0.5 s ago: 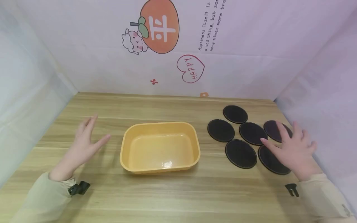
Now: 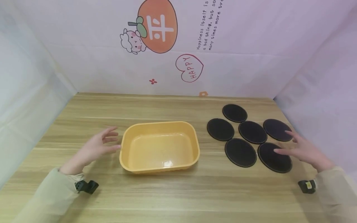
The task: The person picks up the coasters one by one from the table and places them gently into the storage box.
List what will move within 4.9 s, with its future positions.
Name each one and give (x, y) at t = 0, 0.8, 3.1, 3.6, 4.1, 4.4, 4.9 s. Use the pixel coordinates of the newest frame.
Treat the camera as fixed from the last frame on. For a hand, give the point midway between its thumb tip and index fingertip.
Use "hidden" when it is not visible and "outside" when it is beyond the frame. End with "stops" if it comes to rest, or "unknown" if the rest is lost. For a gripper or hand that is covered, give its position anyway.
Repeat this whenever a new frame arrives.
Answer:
round black coaster: (274, 157) (274, 157) hidden (259, 148) (230, 135) (209, 126) (176, 117)
left hand: (123, 136) (129, 139) stops
right hand: (285, 139) (281, 152) unknown

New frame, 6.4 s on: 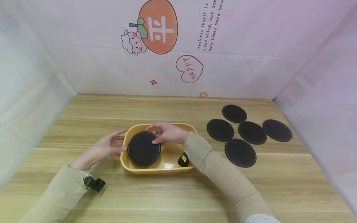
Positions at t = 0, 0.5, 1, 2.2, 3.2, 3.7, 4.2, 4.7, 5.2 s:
round black coaster: (144, 149) (145, 153) (146, 155) stops
right hand: (152, 137) (152, 142) (153, 145) (156, 146) (155, 133) (163, 129) (185, 125) (204, 131) (224, 140)

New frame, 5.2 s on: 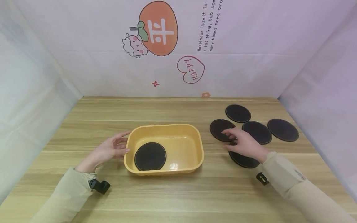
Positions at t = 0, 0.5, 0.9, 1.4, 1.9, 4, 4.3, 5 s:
round black coaster: (244, 154) (244, 154) (244, 154) (244, 154) (246, 156) (250, 155) (244, 149) (231, 141)
right hand: (227, 140) (238, 148) (240, 153) (239, 154) (241, 157) (261, 144) (256, 140) (245, 134)

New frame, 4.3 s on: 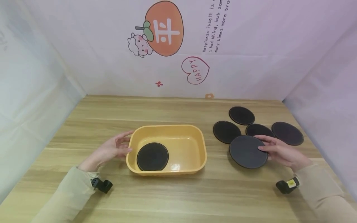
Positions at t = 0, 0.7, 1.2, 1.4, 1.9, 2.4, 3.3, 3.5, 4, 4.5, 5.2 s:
round black coaster: (249, 152) (236, 143) (224, 134) (216, 128) (183, 115) (159, 124) (150, 150) (151, 153) (153, 156) stops
right hand: (261, 143) (249, 136) (237, 126) (228, 120) (196, 105) (171, 113) (157, 137) (157, 140) (159, 144) (162, 146) (162, 146)

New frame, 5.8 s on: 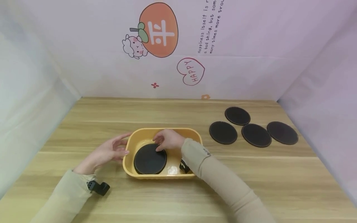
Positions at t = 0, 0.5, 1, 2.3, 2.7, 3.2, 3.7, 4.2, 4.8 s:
round black coaster: (223, 133) (223, 133) (223, 133) (223, 133) (223, 133) (223, 133) (223, 132) (223, 135) (225, 142)
right hand: (158, 147) (156, 141) (159, 134) (203, 139) (214, 136) (216, 130) (215, 130) (215, 133) (218, 140)

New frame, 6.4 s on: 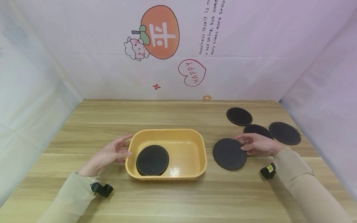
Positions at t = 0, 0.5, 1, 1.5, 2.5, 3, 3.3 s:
round black coaster: (230, 154) (228, 150) (225, 141) (214, 132) (164, 129) (153, 140) (152, 148)
right hand: (240, 145) (240, 141) (239, 134) (229, 125) (178, 118) (165, 129) (162, 135)

